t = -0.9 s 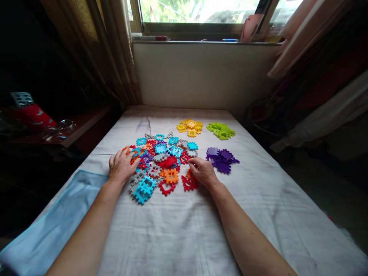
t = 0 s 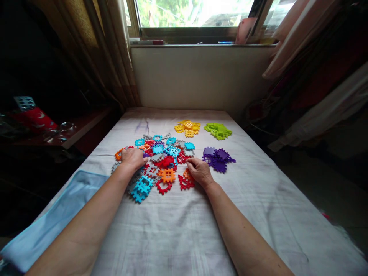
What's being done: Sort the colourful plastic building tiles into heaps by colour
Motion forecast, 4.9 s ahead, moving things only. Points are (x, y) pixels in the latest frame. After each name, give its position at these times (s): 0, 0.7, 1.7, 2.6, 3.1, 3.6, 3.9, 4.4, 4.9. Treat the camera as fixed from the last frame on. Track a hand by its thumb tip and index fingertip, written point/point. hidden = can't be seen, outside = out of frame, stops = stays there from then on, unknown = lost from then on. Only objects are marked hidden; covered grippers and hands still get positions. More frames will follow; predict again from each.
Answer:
purple lattice tile: (145, 156) (169, 161) (218, 155) stops
solid purple tile: hidden hidden hidden hidden hidden hidden (176, 153) (163, 153) (176, 160)
light blue square tile: (158, 149) (158, 149) (158, 149) (158, 149) (168, 152) (177, 154) (177, 154) (165, 153) (171, 158)
left hand: (146, 158)/(141, 159) (165, 156)/(164, 162) (164, 162)/(165, 156) (177, 163)/(172, 152) (169, 157)/(167, 155) (177, 160)/(171, 158) (175, 160)/(172, 156) (160, 157)/(162, 153) (170, 162)/(171, 159)
right hand: (188, 163)/(184, 163) (181, 162)/(180, 161) (225, 152)/(225, 153) (208, 153)/(205, 152) (200, 158)/(197, 157) (194, 159)/(191, 159) (191, 161)/(188, 162) (183, 166)/(181, 167) (183, 162)/(179, 161)

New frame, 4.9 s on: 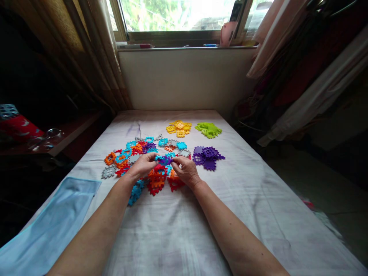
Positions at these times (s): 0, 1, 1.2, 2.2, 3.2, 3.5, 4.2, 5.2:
purple open frame tile: hidden hidden hidden (140, 143) (214, 144) (221, 149) (221, 154) hidden
solid purple tile: (150, 146) (150, 146) (150, 146) (150, 146) (150, 146) (150, 146) (151, 147) (165, 148)
light blue square tile: (160, 159) (152, 154) stops
left hand: (160, 163)/(162, 160) (178, 178)/(179, 172) (175, 176)/(177, 169) (137, 144)/(136, 144) (170, 157)/(169, 156) (157, 156)/(158, 154) (149, 148)/(148, 144) (161, 144)/(161, 142)
right hand: (173, 162)/(170, 162) (227, 152)/(226, 154) (228, 152)/(227, 154) (228, 149)/(227, 152) (218, 147)/(218, 147) (225, 152)/(226, 152) (229, 153)/(227, 154) (216, 146)/(214, 147)

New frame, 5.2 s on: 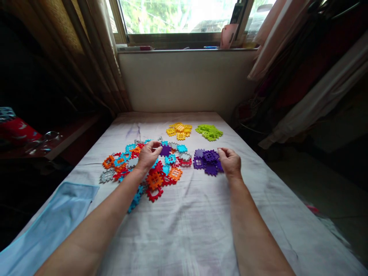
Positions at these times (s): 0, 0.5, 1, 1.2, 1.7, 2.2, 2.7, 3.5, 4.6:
solid purple tile: (165, 151) (195, 156) hidden hidden hidden hidden hidden hidden hidden
heap of purple tiles: (208, 161) (208, 161) (208, 161) (209, 159) (215, 158) (224, 151) stops
left hand: (161, 148)/(161, 146) (173, 165)/(173, 161) (164, 186)/(167, 179) (163, 186)/(166, 179) (163, 188)/(166, 179) (162, 187)/(166, 179) (163, 187)/(166, 179) (138, 182)/(134, 170) (111, 158)/(112, 156)
right hand: (218, 150)/(216, 151) (199, 157)/(197, 155) (221, 155)/(224, 152) (202, 159)/(211, 150) (196, 160)/(200, 154) (205, 151)/(209, 146) (205, 151)/(208, 145) (173, 168)/(176, 159) (185, 151)/(185, 151)

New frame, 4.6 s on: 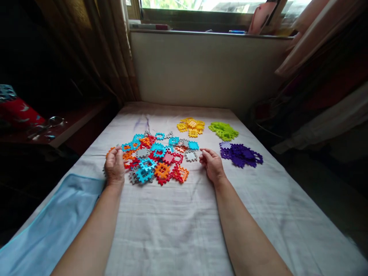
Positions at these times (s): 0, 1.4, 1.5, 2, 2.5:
solid light blue tile: (193, 145) (179, 147) (169, 159) (165, 170) (165, 170)
grey open frame tile: (190, 156) (190, 156) (190, 156) (188, 161) (202, 149)
left hand: (120, 151)/(120, 149) (121, 149)/(126, 152) stops
right hand: (201, 151)/(199, 150) (186, 142)/(184, 142) (185, 143)/(184, 144) (195, 159)/(194, 161) (208, 148)/(208, 151)

